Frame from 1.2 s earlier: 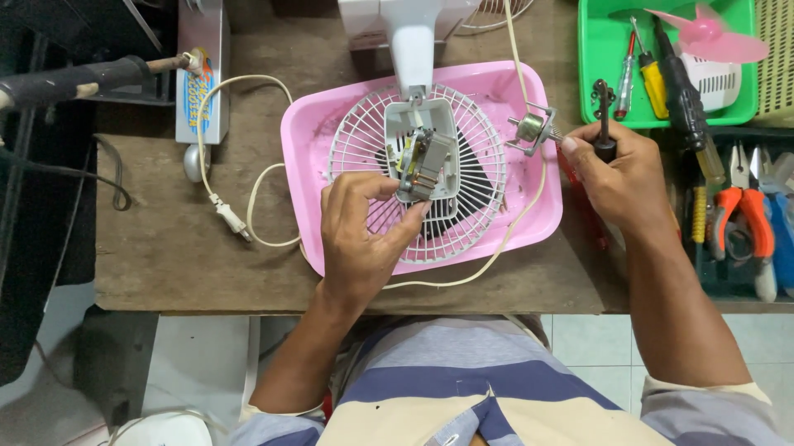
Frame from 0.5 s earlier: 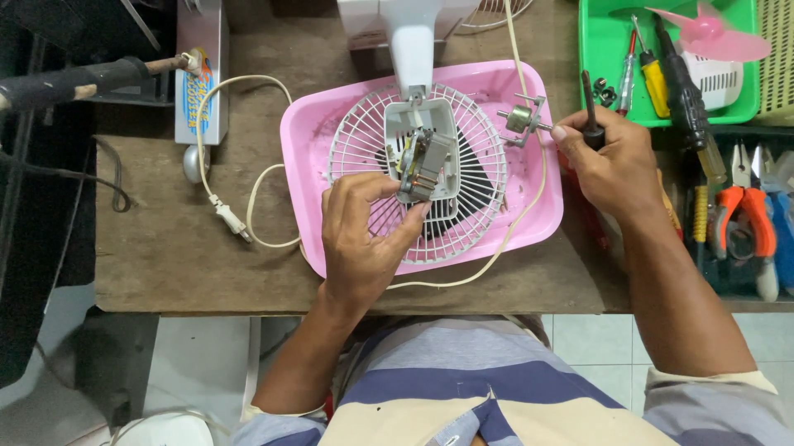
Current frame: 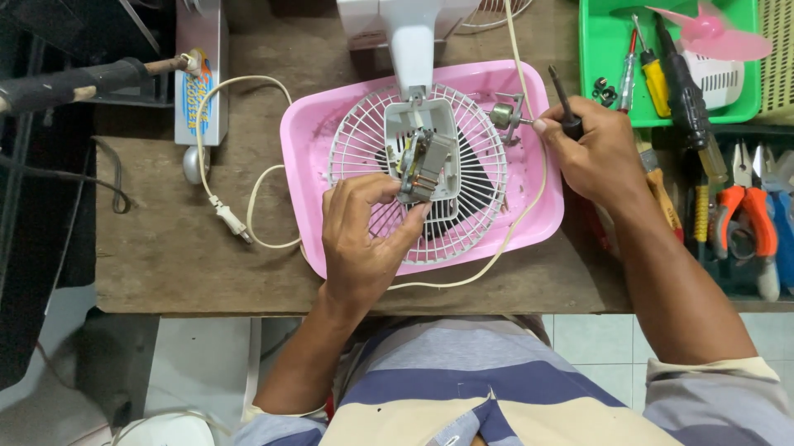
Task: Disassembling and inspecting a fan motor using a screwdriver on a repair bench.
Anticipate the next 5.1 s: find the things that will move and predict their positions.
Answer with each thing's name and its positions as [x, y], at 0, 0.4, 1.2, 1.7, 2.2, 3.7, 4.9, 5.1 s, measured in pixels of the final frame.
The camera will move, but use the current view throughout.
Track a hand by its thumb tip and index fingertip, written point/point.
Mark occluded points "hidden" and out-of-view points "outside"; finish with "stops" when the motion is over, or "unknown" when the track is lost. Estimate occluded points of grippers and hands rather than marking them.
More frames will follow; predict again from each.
black-handled screwdriver: [567, 114] [554, 112] [548, 109] [702, 40] [655, 47] [434, 89] [439, 60] [442, 53]
metal motor rotor with shaft and bracket: [505, 116] [497, 117] [497, 114] [636, 24] [612, 46] hidden hidden hidden
gray metal bearing bracket: [408, 162] [409, 161] [409, 163] [411, 163] [411, 162] [410, 164] [394, 147] [395, 140]
left hand: [426, 205]/[398, 190] [425, 205]/[397, 190] [425, 204]/[399, 189] [425, 203]/[399, 188] [425, 203]/[399, 188] [425, 206]/[397, 191] [387, 188]/[371, 171] [387, 179]/[365, 163]
right hand: [542, 121]/[539, 120] [533, 119]/[533, 120] [528, 114]/[529, 117] [663, 34]/[670, 51] [635, 47]/[644, 78] [420, 131]/[417, 136] [412, 114]/[416, 119] [412, 108]/[411, 111]

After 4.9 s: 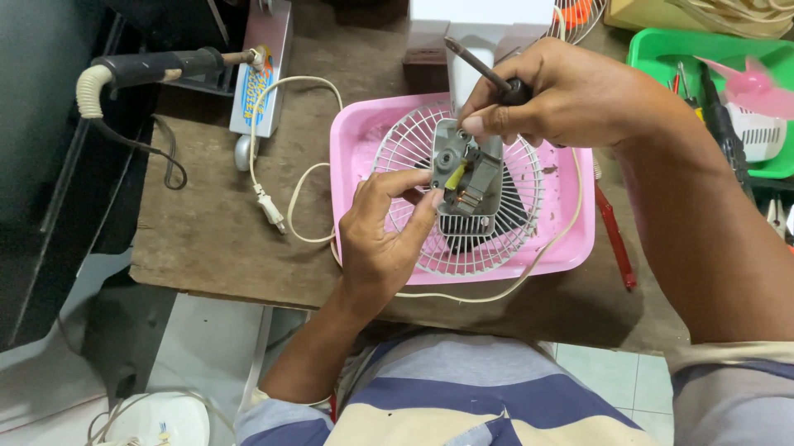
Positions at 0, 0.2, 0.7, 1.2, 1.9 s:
black-handled screwdriver: [501, 83] [506, 76] [583, 36] [582, 104] [536, 125]
gray metal bearing bracket: [447, 159] [450, 152] [507, 120] [562, 153] hidden
left hand: [435, 196]/[424, 178] [438, 187]/[423, 170] [457, 181]/[443, 153] [407, 181]/[402, 166] [398, 185]/[393, 163]
right hand: [468, 129]/[469, 135] [469, 124]/[466, 127] [523, 86]/[520, 91] [577, 132]/[566, 132] [550, 137]/[537, 137]

